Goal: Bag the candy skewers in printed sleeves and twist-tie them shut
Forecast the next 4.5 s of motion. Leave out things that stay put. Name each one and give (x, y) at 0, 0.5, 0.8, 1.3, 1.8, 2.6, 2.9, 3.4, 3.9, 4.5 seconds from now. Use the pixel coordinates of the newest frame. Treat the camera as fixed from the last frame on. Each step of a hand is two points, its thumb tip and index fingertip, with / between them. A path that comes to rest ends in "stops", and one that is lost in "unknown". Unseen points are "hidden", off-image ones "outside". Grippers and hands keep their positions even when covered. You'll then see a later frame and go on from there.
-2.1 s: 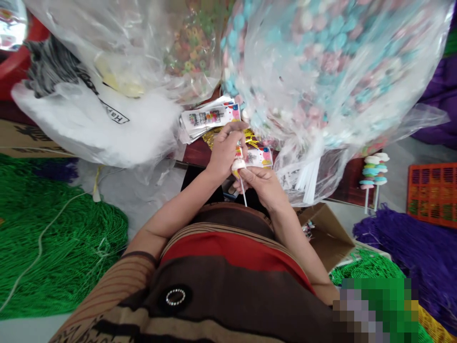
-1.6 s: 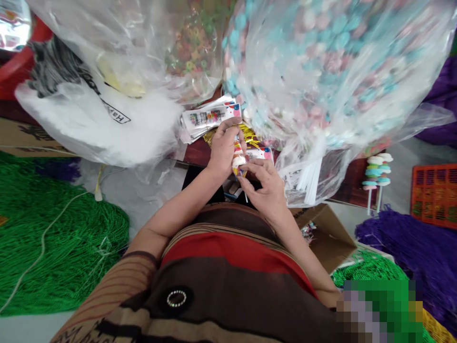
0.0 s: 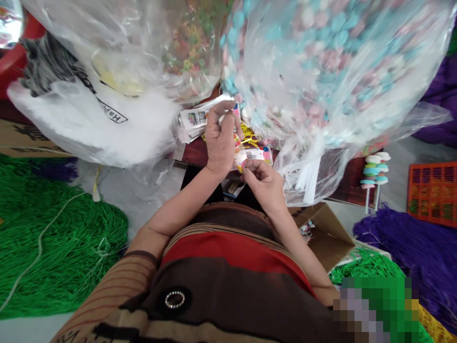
candy skewer in printed sleeve: (237, 148) (237, 147) (231, 142) (267, 127) (269, 123) (258, 128) (260, 123) (307, 164) (304, 162) (254, 124)
left hand: (231, 106)/(233, 105) (231, 114)/(230, 110) (226, 108)/(223, 104) (270, 158)/(252, 149) (267, 154)/(261, 159) (268, 136)/(267, 142) (274, 147)/(273, 154) (298, 190)/(273, 199) (292, 176)/(276, 186) (248, 140)/(240, 151)
right hand: (243, 169)/(242, 166) (250, 165)/(247, 168) (249, 170)/(241, 171) (261, 162)/(257, 168) (261, 166)/(256, 168) (260, 165)/(254, 168) (257, 164)/(249, 175) (319, 168)/(283, 148) (305, 165)/(292, 149) (263, 138)/(261, 130)

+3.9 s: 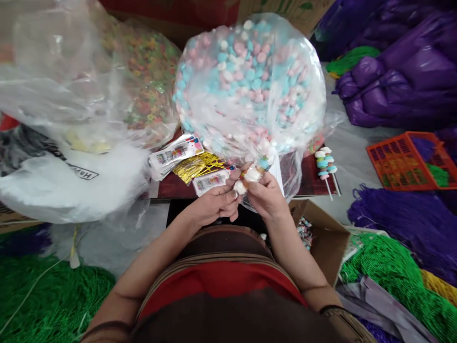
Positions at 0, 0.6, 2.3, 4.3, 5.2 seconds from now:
candy skewer in printed sleeve: (251, 176) (209, 155) (206, 151) (218, 147) (208, 152)
gold twist tie: hidden hidden (205, 175) (212, 165) (215, 164)
left hand: (242, 190)/(240, 200) (208, 168)/(205, 178) unknown
right hand: (245, 180)/(242, 168) (217, 164)/(217, 157) (209, 170)/(208, 173) (213, 168)/(212, 174) (219, 164)/(215, 170)

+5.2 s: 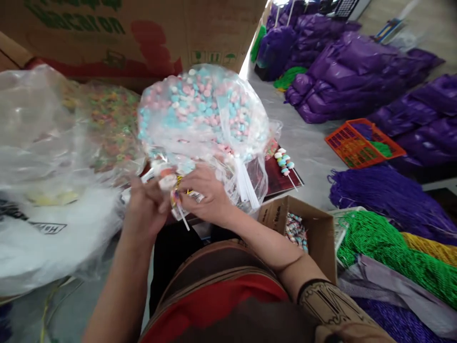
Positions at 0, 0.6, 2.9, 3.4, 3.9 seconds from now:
candy skewer in printed sleeve: (167, 179) (186, 193) hidden hidden hidden
left hand: (131, 166)/(178, 180) (186, 200)/(189, 194) unknown
right hand: (179, 187)/(178, 193) (188, 194)/(187, 201) (183, 208)/(175, 221) (195, 197)/(188, 210) (150, 187)/(140, 195)

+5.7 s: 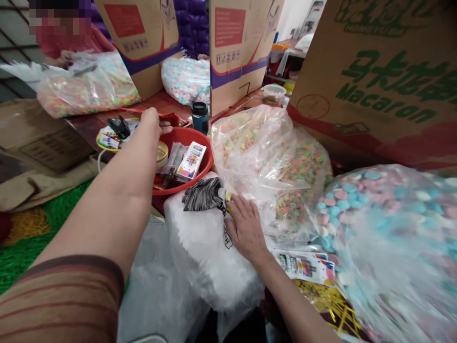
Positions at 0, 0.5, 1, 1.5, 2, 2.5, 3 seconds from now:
large red snack bag: hidden (147, 101) (114, 73) outside outside outside outside
right hand: (226, 217)/(225, 202) (227, 218)/(225, 202) (226, 216)/(224, 201) (256, 228)/(248, 211) outside outside/(416, 287) outside/(409, 289)

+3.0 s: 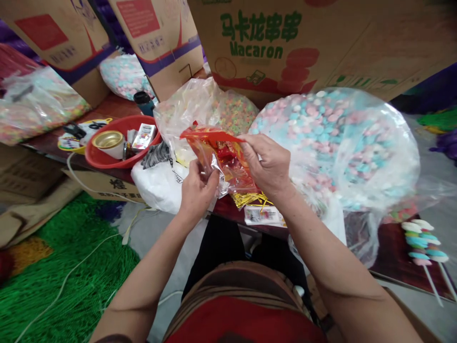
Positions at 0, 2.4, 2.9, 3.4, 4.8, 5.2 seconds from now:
small orange snack packet: hidden hidden hidden (229, 163) (234, 174) (231, 175)
left hand: (215, 173)/(209, 167) (212, 180)/(210, 193) (213, 177)/(212, 189) (215, 171)/(213, 166) (222, 165)/(222, 164) (218, 162)/(221, 163)

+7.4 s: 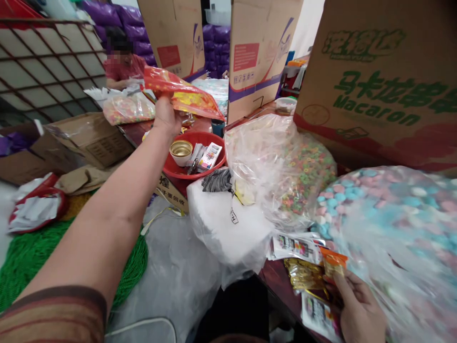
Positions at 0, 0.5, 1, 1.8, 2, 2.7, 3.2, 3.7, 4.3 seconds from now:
large red snack bag: (182, 97) (183, 117) (189, 120) stops
small orange snack packet: (333, 265) (331, 264) (327, 259) outside outside outside outside outside outside
left hand: (147, 68)/(182, 87) (175, 88)/(180, 106) (216, 132)/(215, 124) outside/(356, 342) outside outside outside (347, 331)/(335, 330) (355, 322)/(337, 320)
right hand: (331, 269)/(334, 267) (330, 265)/(333, 268) (332, 265)/(331, 264) outside outside outside outside outside (371, 326)/(363, 337)

